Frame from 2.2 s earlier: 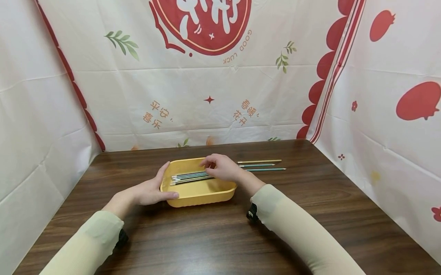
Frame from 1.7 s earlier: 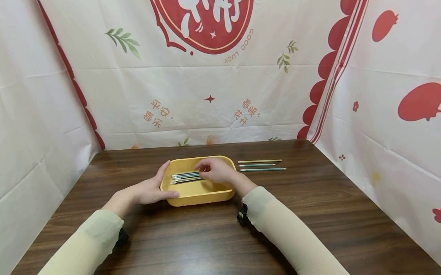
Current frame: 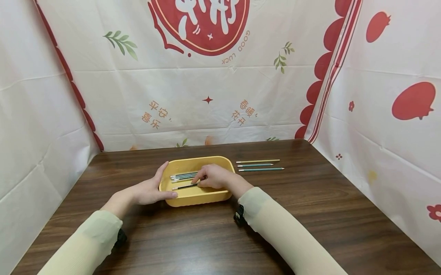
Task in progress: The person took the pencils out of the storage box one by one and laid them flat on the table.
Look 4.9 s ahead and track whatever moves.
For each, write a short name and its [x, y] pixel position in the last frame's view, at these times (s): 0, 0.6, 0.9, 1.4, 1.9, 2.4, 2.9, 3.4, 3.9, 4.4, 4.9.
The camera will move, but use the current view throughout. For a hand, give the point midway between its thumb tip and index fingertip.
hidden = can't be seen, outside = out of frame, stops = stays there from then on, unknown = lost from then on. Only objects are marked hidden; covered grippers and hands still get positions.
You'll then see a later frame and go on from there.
black pencil: [196, 185] [197, 185] [197, 184] [197, 180] [197, 173] [204, 166] [222, 163] [241, 164] [257, 164] [263, 171] [264, 174]
right hand: [202, 185] [204, 186] [203, 185] [201, 183] [201, 176] [208, 167] [226, 164] [246, 165] [261, 165] [266, 172] [267, 174]

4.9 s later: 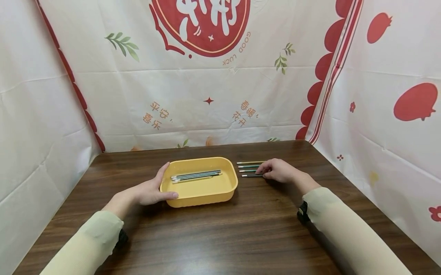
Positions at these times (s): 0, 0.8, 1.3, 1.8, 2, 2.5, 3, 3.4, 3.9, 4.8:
right hand: [267, 175] [266, 175] [266, 174] [266, 174] [265, 172] [253, 168] [236, 164] [224, 166] [211, 171] [203, 176]

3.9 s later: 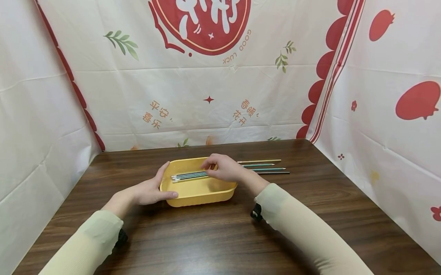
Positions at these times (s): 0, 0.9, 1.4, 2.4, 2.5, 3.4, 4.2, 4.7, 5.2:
yellow pencil: [196, 179] [196, 179] [195, 179] [200, 183] [200, 183] [202, 185] [201, 178] [202, 171] [214, 165]
right hand: [211, 171] [203, 175] [203, 179] [202, 185] [202, 185] [205, 185] [203, 180] [204, 173] [215, 167]

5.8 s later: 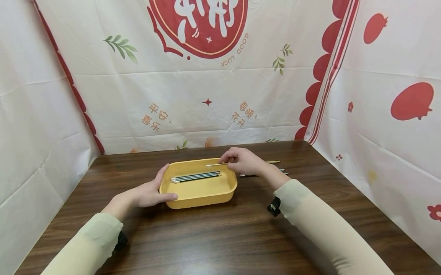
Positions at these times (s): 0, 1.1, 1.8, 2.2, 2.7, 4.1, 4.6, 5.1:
yellow pencil: [229, 163] [257, 168] [264, 175] [264, 179] stops
right hand: [231, 164] [258, 167] [264, 177] [265, 180] [265, 179] [264, 176] [250, 171] [232, 170]

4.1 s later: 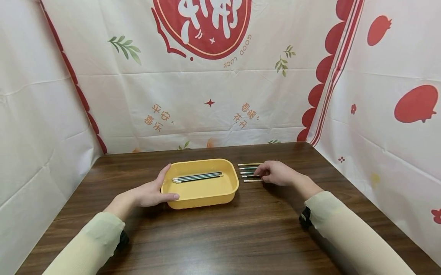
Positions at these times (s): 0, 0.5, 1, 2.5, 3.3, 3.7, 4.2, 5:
right hand: [266, 177] [252, 172] [234, 171] [205, 180] [206, 183] [205, 184] [206, 185] [205, 181]

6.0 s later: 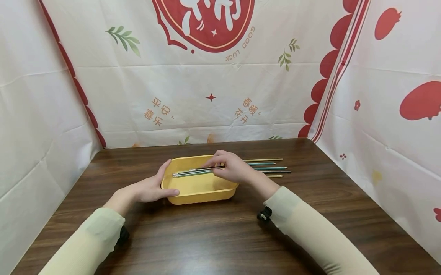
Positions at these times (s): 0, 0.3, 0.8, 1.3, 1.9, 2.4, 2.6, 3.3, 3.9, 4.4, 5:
dark green pencil: [210, 168] [225, 172] [252, 173] [269, 172] [270, 180] stops
right hand: [214, 169] [229, 173] [254, 174] [272, 173] [270, 181] [270, 181] [270, 181] [270, 181] [266, 178] [249, 173] [229, 173]

